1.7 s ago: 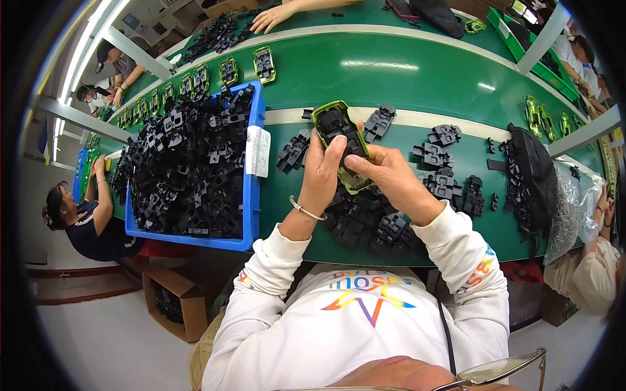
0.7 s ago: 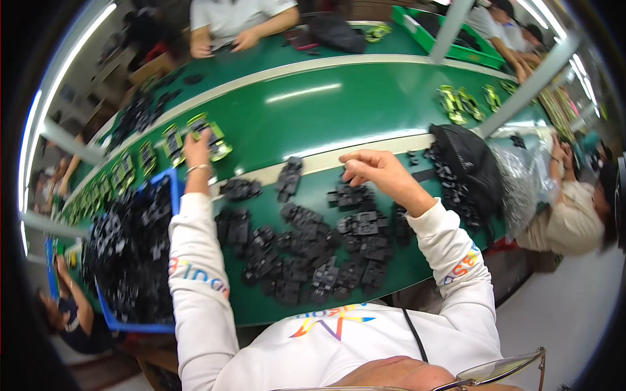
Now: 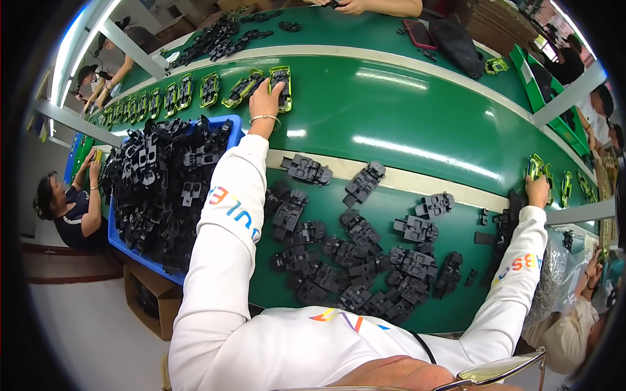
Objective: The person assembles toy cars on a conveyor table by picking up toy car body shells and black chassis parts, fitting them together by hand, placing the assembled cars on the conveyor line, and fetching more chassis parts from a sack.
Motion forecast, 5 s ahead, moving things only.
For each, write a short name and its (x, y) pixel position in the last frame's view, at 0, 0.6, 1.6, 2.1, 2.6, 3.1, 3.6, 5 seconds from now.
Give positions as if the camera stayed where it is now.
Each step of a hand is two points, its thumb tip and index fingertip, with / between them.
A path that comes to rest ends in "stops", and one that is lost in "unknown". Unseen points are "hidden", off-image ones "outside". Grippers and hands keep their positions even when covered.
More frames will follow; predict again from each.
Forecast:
green toy car with black chassis: (281, 89) (253, 93) stops
green toy car body shell: (534, 170) (514, 151) (257, 242) (265, 240) (269, 247) (262, 264) (283, 257) (314, 231)
black toy car chassis: (365, 183) (365, 183) (373, 184) (322, 199) (285, 229) (281, 232) (294, 225) (316, 208)
left hand: (284, 83)/(268, 80) (375, 137)/(370, 124) (248, 193)/(287, 183) (248, 198)/(289, 175) (254, 206)/(303, 191) (252, 215)/(305, 206) (306, 216)/(318, 195) (322, 204)/(332, 185)
right hand: (525, 177)/(539, 178) (505, 164)/(518, 154) (377, 200)/(389, 178) (334, 226)/(347, 192) (296, 251)/(307, 211) (301, 258)/(307, 220) (321, 253)/(319, 217) (338, 205)/(338, 186)

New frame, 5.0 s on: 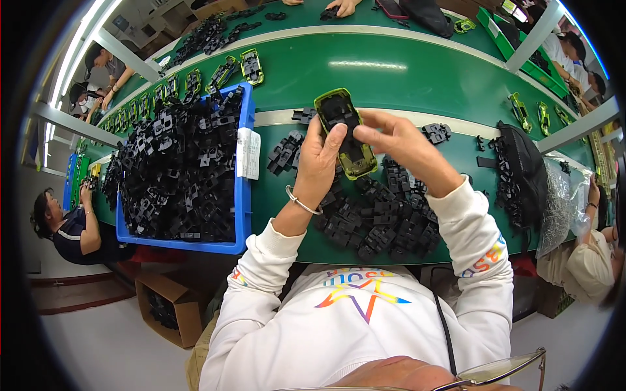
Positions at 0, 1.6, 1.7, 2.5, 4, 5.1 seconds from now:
green toy car body shell: (345, 133) (280, 57) (282, 56) (258, 61) stops
black toy car chassis: (341, 123) (281, 55) (282, 54) (257, 60) stops
green toy car body shell: (519, 111) (516, 108) (518, 107) (303, 147) (315, 144) (337, 154)
black toy car chassis: hidden hidden hidden (362, 119) (320, 139) (335, 146)
left hand: (344, 126)/(347, 117) (272, 59)/(253, 53) (275, 58)/(257, 52) (289, 147)/(312, 138) (293, 143)/(328, 126) (334, 151)/(345, 142)
right hand: (358, 126)/(352, 119) (509, 115)/(520, 115) (509, 111)/(519, 112) (363, 134)/(368, 117) (327, 168)/(336, 120) (350, 174)/(350, 136)

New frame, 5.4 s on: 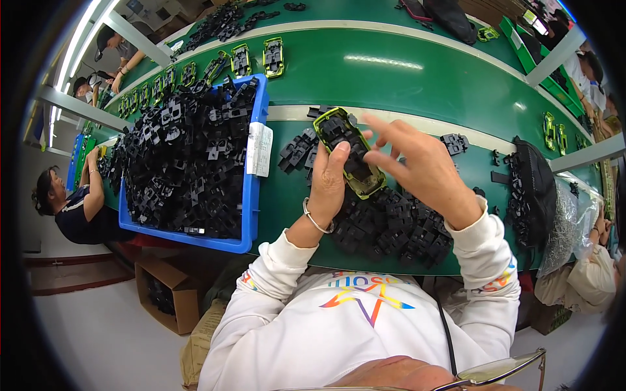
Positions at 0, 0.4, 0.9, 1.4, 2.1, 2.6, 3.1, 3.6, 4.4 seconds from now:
green toy car body shell: (349, 152) (357, 147) (387, 146) (372, 81) (306, 58) (307, 45) (288, 59) stops
black toy car chassis: (344, 143) (354, 138) (385, 135) (370, 78) (305, 55) (307, 44) (288, 58) stops
green toy car body shell: (549, 130) (549, 130) (549, 130) (549, 130) (543, 126) (544, 129) (417, 103) (282, 178) (300, 169)
black toy car chassis: (320, 112) (320, 112) (320, 112) (320, 112) (320, 112) (320, 112) (320, 112) (329, 115) (372, 137)
left hand: (341, 142)/(347, 127) (351, 139)/(352, 117) (375, 138)/(372, 118) (360, 73)/(357, 67) (307, 53)/(293, 51) (318, 49)/(296, 45) (389, 122)/(383, 109) (276, 164)/(297, 147) (295, 150)/(315, 138)
right hand: (369, 166)/(366, 129) (361, 153)/(353, 150) (386, 142)/(376, 145) (462, 108)/(461, 100) (535, 131)/(545, 135) (534, 130)/(544, 136) (431, 135)/(431, 99) (339, 128)/(343, 104) (383, 151)/(389, 118)

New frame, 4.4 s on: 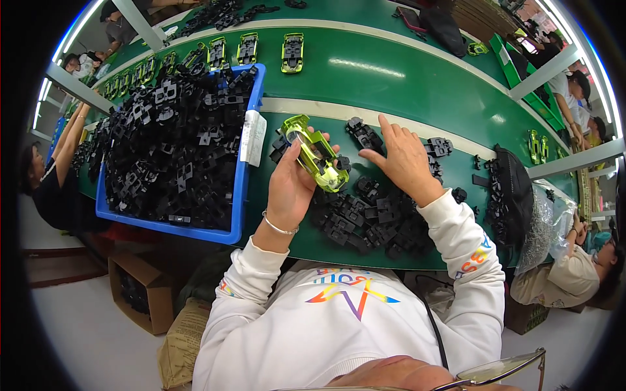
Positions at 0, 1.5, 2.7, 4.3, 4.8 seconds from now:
green toy car body shell: (314, 153) (337, 150) (349, 152) (339, 71) (269, 57)
black toy car chassis: (365, 136) (329, 143) (341, 140) (337, 69) (268, 55)
green toy car body shell: (534, 146) (534, 146) (534, 146) (534, 146) (524, 131)
left hand: (294, 141)/(313, 131) (324, 144)/(339, 127) (353, 151)/(346, 117) (344, 68)/(334, 69) (271, 50)/(261, 51)
right hand: (374, 150)/(382, 119) (351, 182)/(357, 137) (361, 146)/(355, 159) (420, 122)/(420, 110) (513, 135)/(525, 137)

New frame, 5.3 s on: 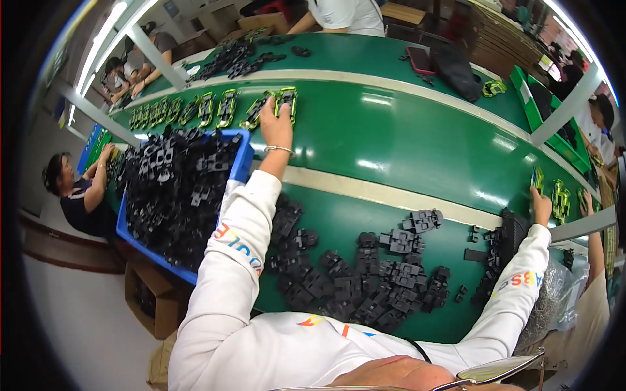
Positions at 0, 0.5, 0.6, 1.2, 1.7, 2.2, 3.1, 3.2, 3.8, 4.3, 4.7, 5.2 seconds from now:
green toy car body shell: (286, 106) (258, 117) stops
black toy car chassis: (286, 104) (258, 115) stops
green toy car body shell: (538, 181) (317, 226) (288, 242) (258, 260) (257, 243) (260, 242) (260, 253) (259, 255) (262, 250) (286, 235) (310, 220) (321, 211)
black toy car chassis: (423, 221) (423, 221) (423, 221) (395, 193) (352, 195) (286, 225) (285, 229) (283, 231) (278, 228) (295, 214) (317, 204) (326, 195)
left hand: (286, 107)/(274, 100) (310, 205)/(326, 186) (288, 208)/(311, 194) (274, 224)/(293, 209) (260, 207)/(295, 197) (264, 210)/(295, 195) (264, 219)/(301, 202) (264, 223)/(298, 204) (283, 229)/(295, 203) (297, 222)/(301, 192) (322, 212)/(322, 197) (331, 204)/(330, 190)
right hand: (529, 185)/(534, 194) (353, 240)/(359, 196) (390, 229)/(397, 195) (399, 202)/(402, 184) (356, 217)/(369, 189) (292, 244)/(299, 210) (296, 259)/(296, 224) (296, 261)/(296, 226) (304, 250)/(296, 219) (311, 224)/(312, 235) (331, 220)/(328, 226) (342, 216)/(335, 223)

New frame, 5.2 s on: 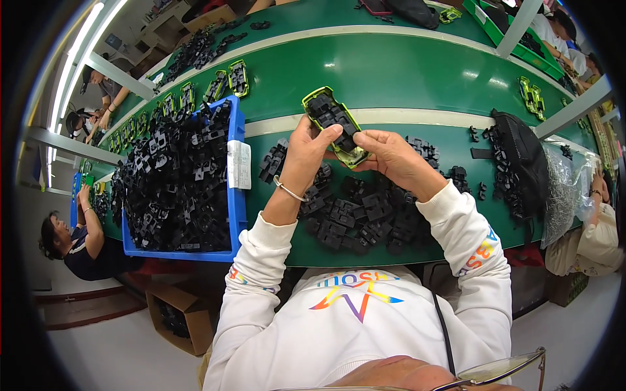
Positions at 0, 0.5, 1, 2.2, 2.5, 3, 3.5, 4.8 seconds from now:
green toy car body shell: (335, 127) (357, 110) (282, 82) (263, 75) (263, 75) (263, 75) (263, 75) hidden
black toy car chassis: (333, 119) (354, 100) (280, 79) (263, 74) (263, 74) (263, 74) (263, 74) hidden
green toy car body shell: (528, 97) (528, 97) (528, 87) (425, 103) (436, 123) (311, 159) (332, 163) hidden
green toy car body shell: (537, 101) (537, 101) (537, 101) (434, 88) (445, 107) (451, 118) (451, 118) hidden
left hand: (340, 127)/(333, 118) (359, 112)/(350, 98) (273, 81)/(267, 79) (303, 138)/(302, 123) (321, 159)/(322, 143) (299, 145)/(318, 134) (310, 139)/(328, 136) (481, 301)/(484, 295)
right hand: (354, 134)/(348, 147) (368, 116)/(362, 131) (495, 83)/(500, 83) (443, 129)/(444, 97) (450, 146)/(456, 117) (371, 177)/(374, 132) (416, 149)/(404, 130) (465, 291)/(474, 291)

